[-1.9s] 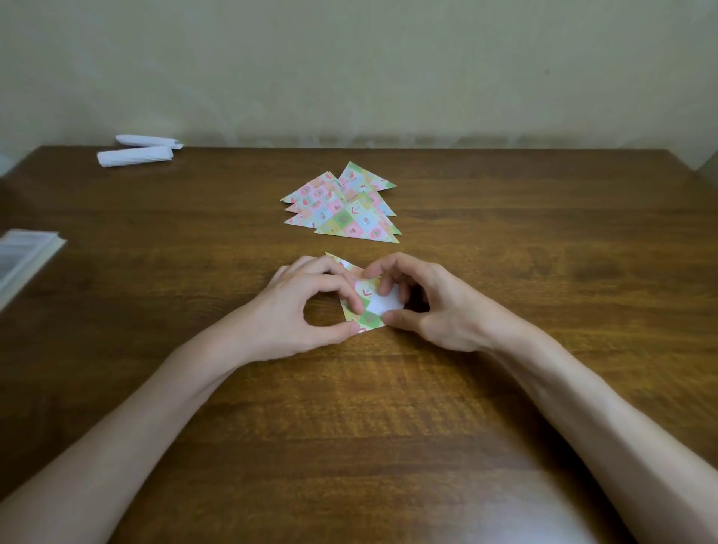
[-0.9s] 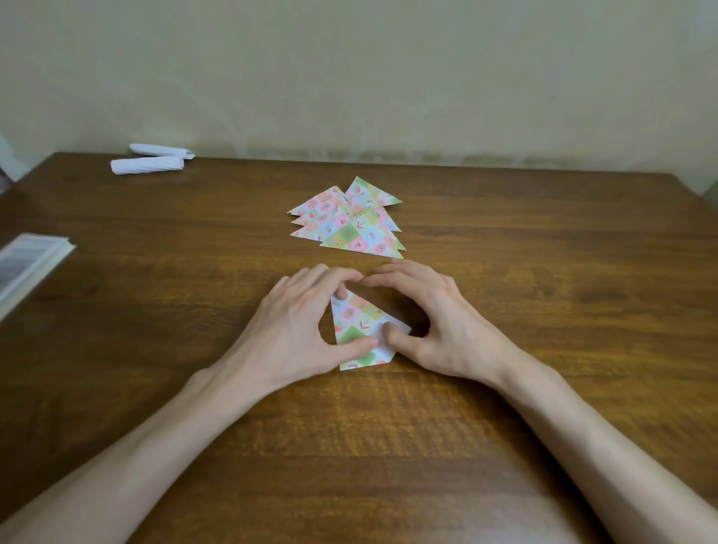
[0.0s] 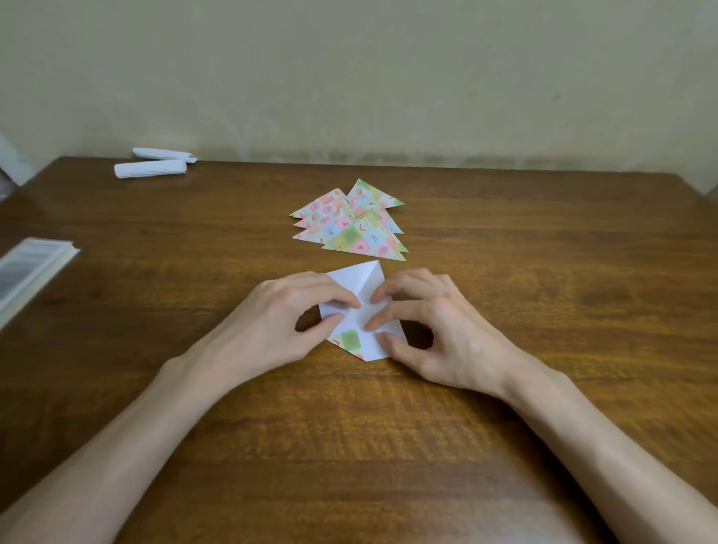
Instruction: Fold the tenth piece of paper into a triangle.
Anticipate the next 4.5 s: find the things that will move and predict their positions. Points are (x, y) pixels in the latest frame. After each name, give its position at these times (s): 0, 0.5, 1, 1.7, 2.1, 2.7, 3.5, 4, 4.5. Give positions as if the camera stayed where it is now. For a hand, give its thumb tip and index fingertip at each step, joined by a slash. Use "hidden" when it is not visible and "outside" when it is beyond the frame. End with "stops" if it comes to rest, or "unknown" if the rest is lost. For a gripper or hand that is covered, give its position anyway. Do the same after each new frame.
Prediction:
left hand: (340, 317)/(356, 303) (350, 335)/(350, 328) (346, 341)/(346, 342) (352, 325)/(342, 332) (349, 328)/(332, 334) (343, 325)/(340, 328) (344, 335)/(348, 327) (340, 323)/(348, 325) (342, 334)/(346, 326)
right hand: (381, 340)/(368, 329) (370, 364)/(365, 316) (380, 339)/(382, 335) (372, 307)/(375, 317) (368, 310)/(372, 317) (368, 308)/(371, 309) (362, 312)/(364, 308) (351, 316)/(373, 326) (340, 337)/(370, 323)

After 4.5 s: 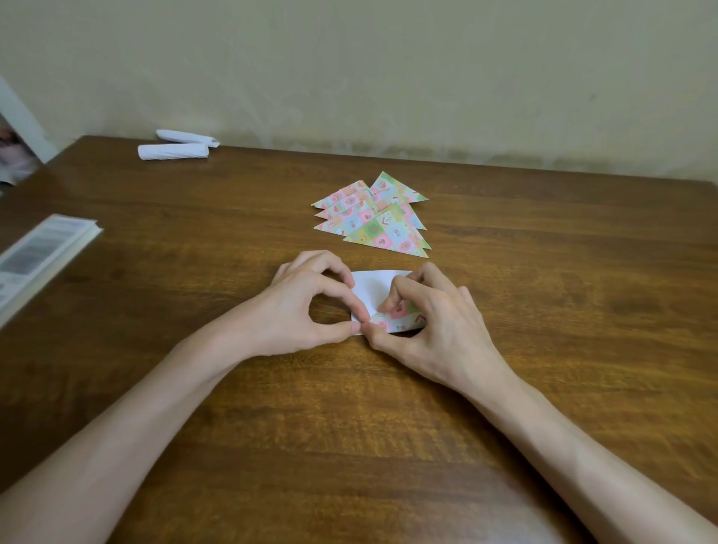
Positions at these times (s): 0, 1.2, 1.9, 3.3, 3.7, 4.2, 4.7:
left hand: (362, 328)/(368, 321) (366, 328)/(366, 321) (380, 330)/(367, 325) (384, 326)/(402, 319) (379, 330)/(410, 329) (372, 330)/(414, 330) (360, 330)/(395, 331)
right hand: (362, 331)/(392, 319) (370, 331)/(386, 315) (375, 332)/(386, 315) (406, 328)/(400, 285) (414, 330)/(402, 283) (421, 328)/(407, 280) (416, 330)/(403, 279)

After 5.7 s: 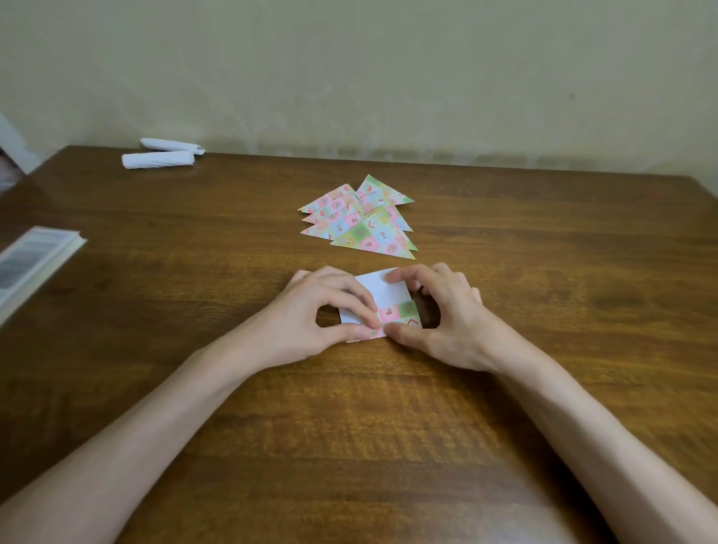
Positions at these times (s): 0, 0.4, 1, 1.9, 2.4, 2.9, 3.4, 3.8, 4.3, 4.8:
pastel patterned origami paper: (380, 305) (379, 306) (378, 306) (385, 331) (369, 322) (369, 333) (366, 311) (356, 317) stops
left hand: (374, 333)/(380, 327) (373, 335)/(380, 298) (370, 335)/(379, 312) (359, 328)/(351, 308) (355, 310)/(376, 309) (365, 322)/(372, 316) (367, 316)/(352, 329) (366, 338)/(365, 266) (363, 336)/(361, 282) (359, 328)/(363, 301)
right hand: (386, 325)/(388, 277) (376, 328)/(387, 266) (413, 328)/(397, 272) (398, 297)/(401, 302) (429, 288)/(398, 262) (404, 318)/(389, 309) (392, 308)/(386, 301) (379, 304)/(378, 295) (379, 305)/(379, 302) (380, 304)/(380, 302)

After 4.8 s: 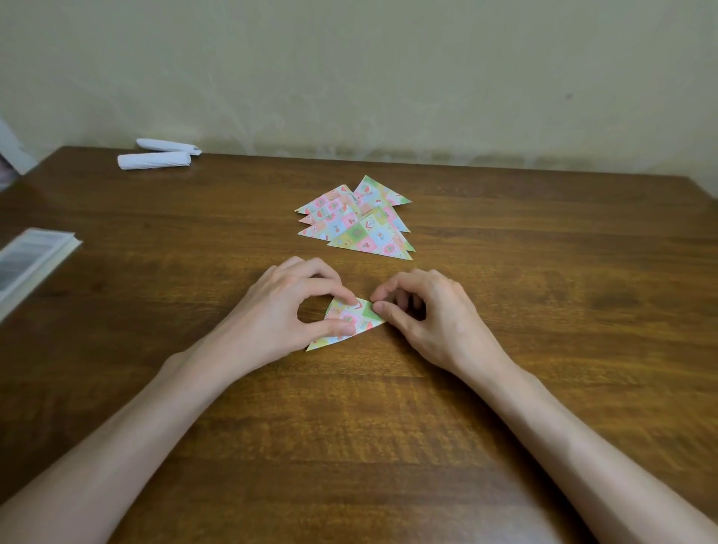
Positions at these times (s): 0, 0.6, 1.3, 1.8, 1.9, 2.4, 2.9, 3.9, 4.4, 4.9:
left hand: (356, 329)/(360, 302) (356, 326)/(358, 319) (327, 333)/(351, 314) (315, 341)/(350, 315) (312, 341)/(348, 315) (336, 336)/(355, 317) (339, 331)/(353, 321) (342, 332)/(356, 318) (339, 327)/(377, 319) (333, 323)/(394, 310)
right hand: (377, 305)/(377, 303) (367, 320)/(367, 317) (347, 323)/(369, 315) (346, 324)/(368, 313) (344, 324)/(368, 314) (332, 336)/(364, 317) (360, 322)/(372, 290) (405, 307)/(391, 272) (399, 313)/(379, 278) (406, 300)/(395, 270)

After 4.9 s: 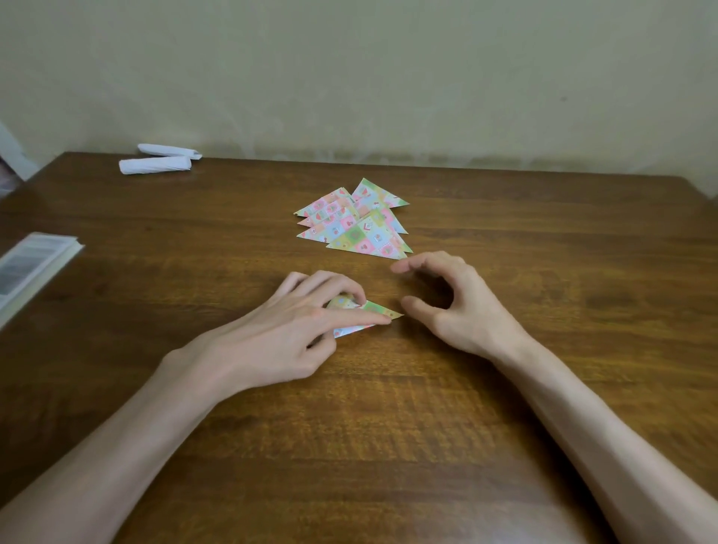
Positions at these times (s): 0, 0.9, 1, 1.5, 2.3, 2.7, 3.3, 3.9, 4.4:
pastel patterned origami paper: (353, 315) (352, 314) (351, 314) (344, 315) (344, 301) (350, 305) (354, 298) (340, 261) (355, 236)
left hand: (332, 323)/(392, 310) (335, 330)/(386, 320) (338, 332)/(387, 320) (354, 339)/(374, 300) (346, 293)/(353, 289) (344, 286)/(349, 282) (335, 277)/(341, 271) (327, 255)/(329, 255) (317, 258)/(319, 256)
right hand: (404, 301)/(393, 271) (390, 309)/(383, 272) (386, 310)/(381, 273) (381, 311)/(377, 286) (373, 289)/(373, 293) (375, 293)/(378, 297) (387, 283)/(389, 281) (354, 303)/(363, 278) (372, 248)/(374, 252)

